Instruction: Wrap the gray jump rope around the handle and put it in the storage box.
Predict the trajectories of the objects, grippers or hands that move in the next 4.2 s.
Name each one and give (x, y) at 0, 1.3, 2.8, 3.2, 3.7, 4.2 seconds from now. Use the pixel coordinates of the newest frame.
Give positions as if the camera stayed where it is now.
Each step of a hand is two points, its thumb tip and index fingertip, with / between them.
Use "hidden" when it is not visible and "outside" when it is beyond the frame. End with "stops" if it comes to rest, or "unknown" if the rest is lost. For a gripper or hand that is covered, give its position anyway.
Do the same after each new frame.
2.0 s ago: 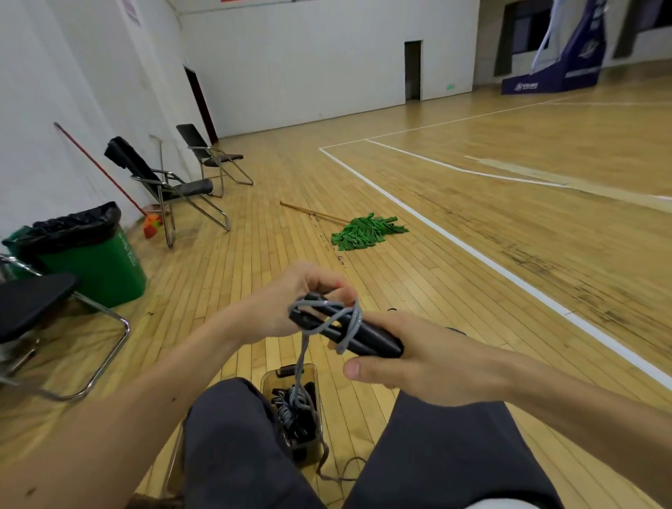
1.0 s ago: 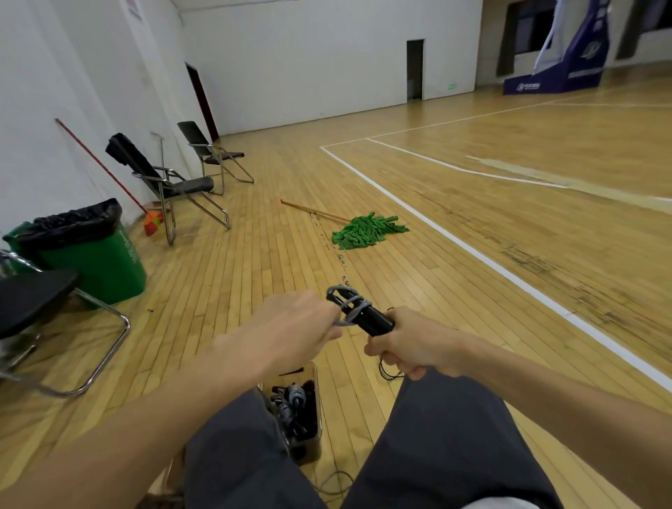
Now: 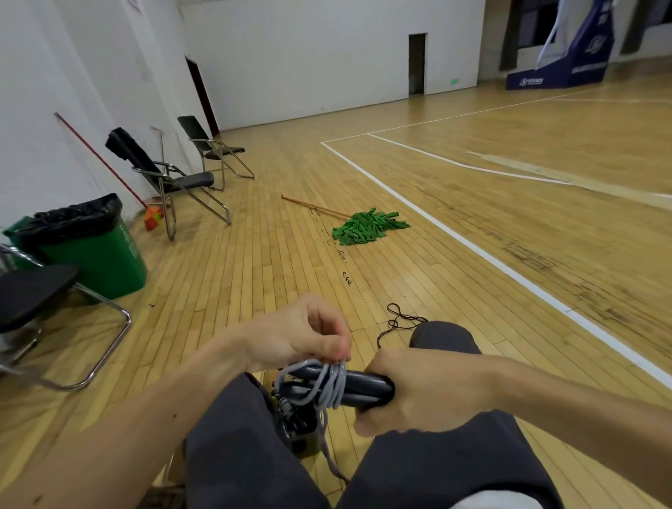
gray jump rope with black handles: (336, 385) (377, 316) (347, 309) (386, 290) (381, 300) (358, 356)
left hand: (366, 349)/(356, 362) (374, 339)/(368, 334) (350, 317)/(368, 326) (361, 325)/(352, 359) (377, 341)/(362, 347) (382, 343)/(367, 320)
right hand: (356, 423)/(387, 420) (371, 352)/(386, 353) (352, 374)/(362, 376) (380, 338)/(400, 336) (378, 338)/(394, 341) (378, 390)/(401, 389)

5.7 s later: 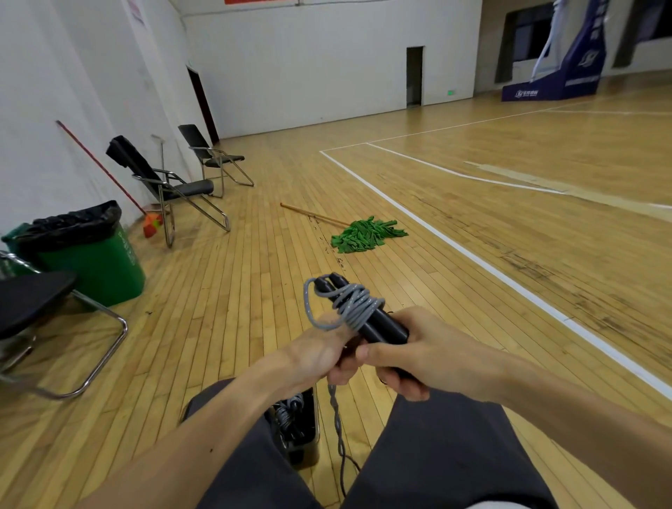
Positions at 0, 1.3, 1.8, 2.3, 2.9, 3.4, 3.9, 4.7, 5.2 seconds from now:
gray jump rope with black handles: (361, 310) (378, 310) (350, 379) (340, 361) (344, 303) (373, 291) (370, 319) (350, 389) (330, 368)
left hand: (358, 323)/(365, 345) (392, 346)/(361, 346) (386, 339)/(378, 335) (381, 325)/(369, 349) (346, 322)/(358, 341) (366, 329)/(378, 329) (363, 325)/(356, 328) (373, 360)/(375, 365) (356, 325)/(362, 344)
right hand: (357, 354)/(369, 366) (377, 345)/(387, 353) (369, 416)/(387, 411) (362, 417)/(376, 413) (337, 350)/(346, 356) (365, 334)/(378, 333) (367, 348)/(379, 353) (397, 417)/(386, 416) (367, 397)/(388, 401)

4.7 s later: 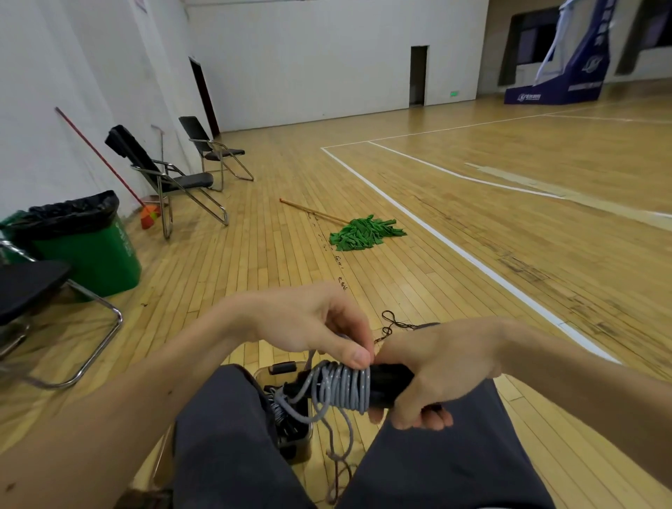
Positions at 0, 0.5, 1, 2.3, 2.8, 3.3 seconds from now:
gray jump rope with black handles: (346, 386) (327, 365) (332, 287) (342, 360) (320, 340) (328, 275)
left hand: (370, 358)/(372, 363) (354, 322)/(360, 341) (358, 300)/(375, 315) (370, 337)/(350, 317) (368, 308)/(357, 328) (345, 293)/(354, 309)
right hand: (393, 416)/(381, 415) (364, 395)/(385, 399) (351, 333)/(366, 340) (371, 386)/(388, 385) (346, 375)/(366, 380) (346, 319)/(350, 321)

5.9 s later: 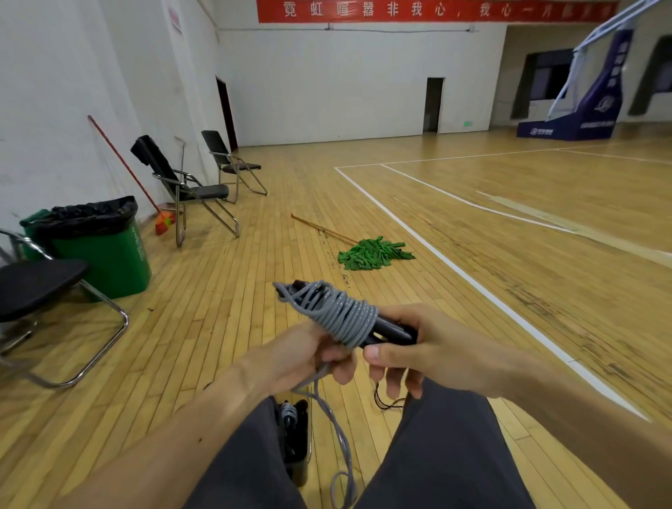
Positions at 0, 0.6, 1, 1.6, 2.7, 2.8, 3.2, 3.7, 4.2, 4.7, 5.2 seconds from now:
gray jump rope with black handles: (344, 317) (377, 307) (366, 326) (336, 413) (373, 309) (370, 310) (382, 343) (345, 385) (342, 350) (372, 304) (375, 331)
left hand: (346, 324)/(362, 346) (387, 349)/(396, 368) (374, 352)/(345, 369) (387, 374)/(368, 355) (383, 357)/(373, 376) (380, 359)/(364, 375) (372, 328)/(362, 330) (386, 331)/(374, 354) (379, 331)/(355, 343) (361, 335)/(374, 340) (373, 351)/(364, 353)
right hand: (363, 350)/(353, 346) (389, 331)/(399, 327) (378, 351)/(392, 359) (365, 437)/(383, 434) (381, 334)/(388, 341) (379, 333)/(387, 339) (382, 367)/(396, 360) (372, 425)/(363, 399) (351, 401)/(350, 372) (368, 350)/(375, 338) (380, 375)/(381, 351)

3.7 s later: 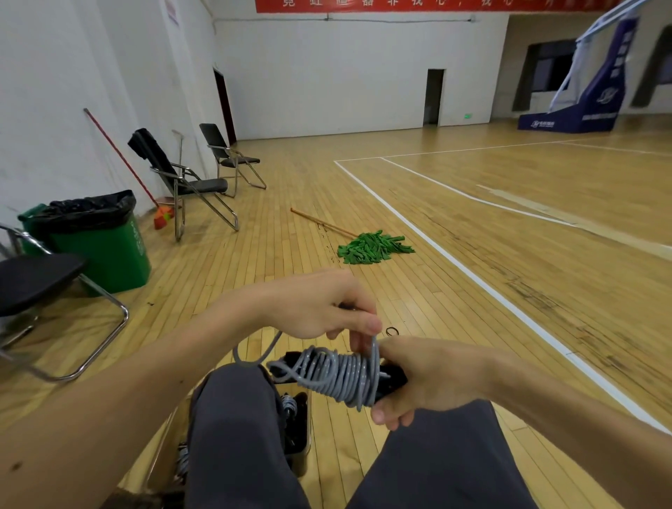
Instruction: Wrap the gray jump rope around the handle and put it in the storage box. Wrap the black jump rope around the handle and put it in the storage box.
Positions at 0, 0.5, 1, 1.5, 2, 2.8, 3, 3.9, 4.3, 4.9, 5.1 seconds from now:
gray jump rope with black handles: (342, 376) (339, 342) (368, 297) (372, 323) (341, 338) (277, 380) (276, 404) (272, 410) (282, 435) stops
black jump rope: (393, 332) (393, 332) (393, 332) (393, 332) (393, 332) (393, 332) (393, 332) (393, 332) (393, 332) (418, 403) (417, 389)
left hand: (383, 323)/(371, 345) (375, 322)/(352, 335) (359, 326)/(371, 332) (370, 342)/(361, 345) (361, 311)/(355, 306) (280, 364)/(281, 387) (280, 387)/(275, 403) (301, 388)/(298, 391) (416, 418)/(412, 421) (427, 428)/(423, 429) (422, 405)/(420, 409)
right hand: (368, 415)/(359, 389) (348, 392)/(346, 364) (365, 341)/(372, 330) (377, 366)/(379, 343) (372, 378)/(362, 356) (265, 380)/(269, 401) (267, 398)/(279, 413) (321, 377)/(317, 380) (442, 437)/(443, 432) (439, 451)/(442, 454) (421, 403)/(417, 407)

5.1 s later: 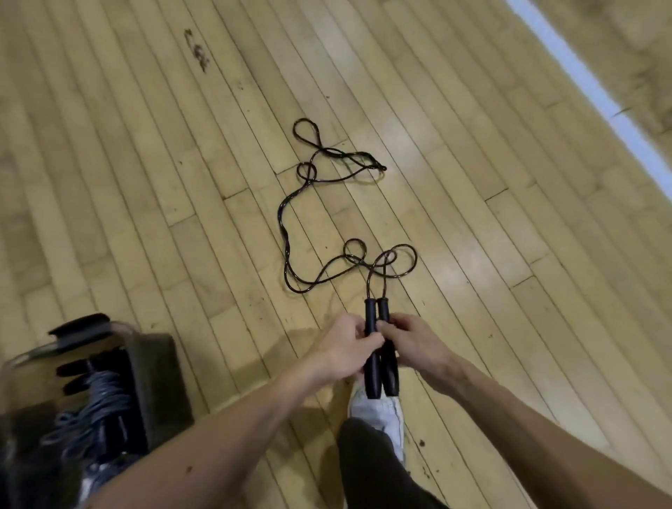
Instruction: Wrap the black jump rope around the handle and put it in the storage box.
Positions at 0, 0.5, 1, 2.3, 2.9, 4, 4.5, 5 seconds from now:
black jump rope: (370, 294) (216, 289) hidden hidden hidden outside hidden outside

